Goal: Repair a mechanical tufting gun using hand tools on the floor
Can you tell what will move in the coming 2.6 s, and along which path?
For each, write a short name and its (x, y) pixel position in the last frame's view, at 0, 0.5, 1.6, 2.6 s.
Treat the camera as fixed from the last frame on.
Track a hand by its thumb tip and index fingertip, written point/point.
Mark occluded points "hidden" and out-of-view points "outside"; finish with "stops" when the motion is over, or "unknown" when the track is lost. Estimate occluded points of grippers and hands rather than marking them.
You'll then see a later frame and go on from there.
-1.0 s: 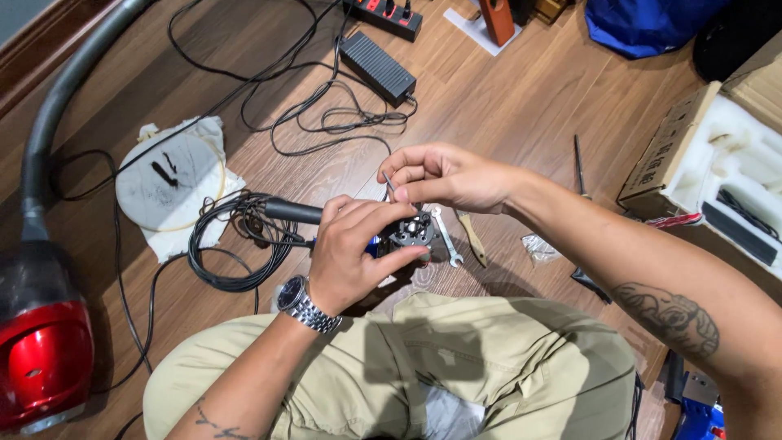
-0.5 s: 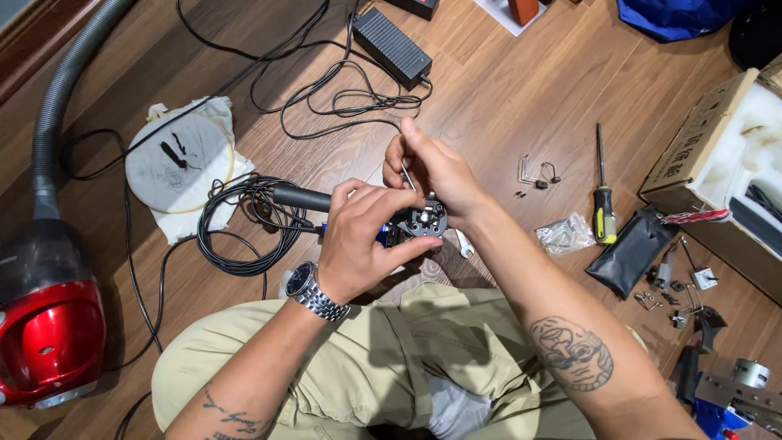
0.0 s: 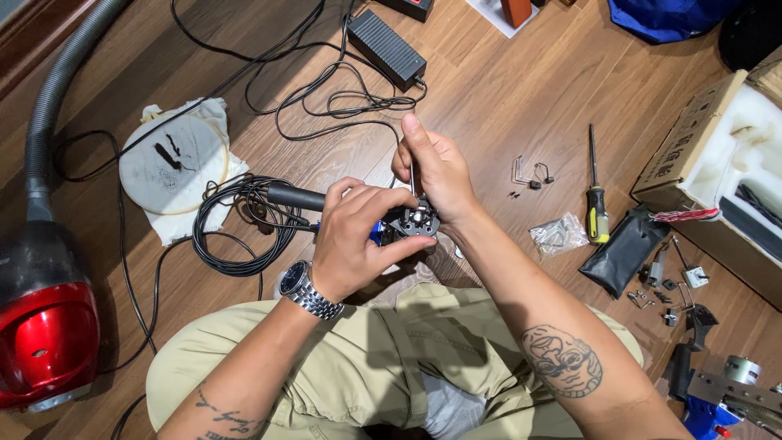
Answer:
silver hex key: (412, 178) (408, 176) (445, 191) (444, 196)
right hand: (414, 117)/(410, 165) (404, 140)/(402, 158) (463, 174)/(456, 167) (461, 186)/(465, 180)

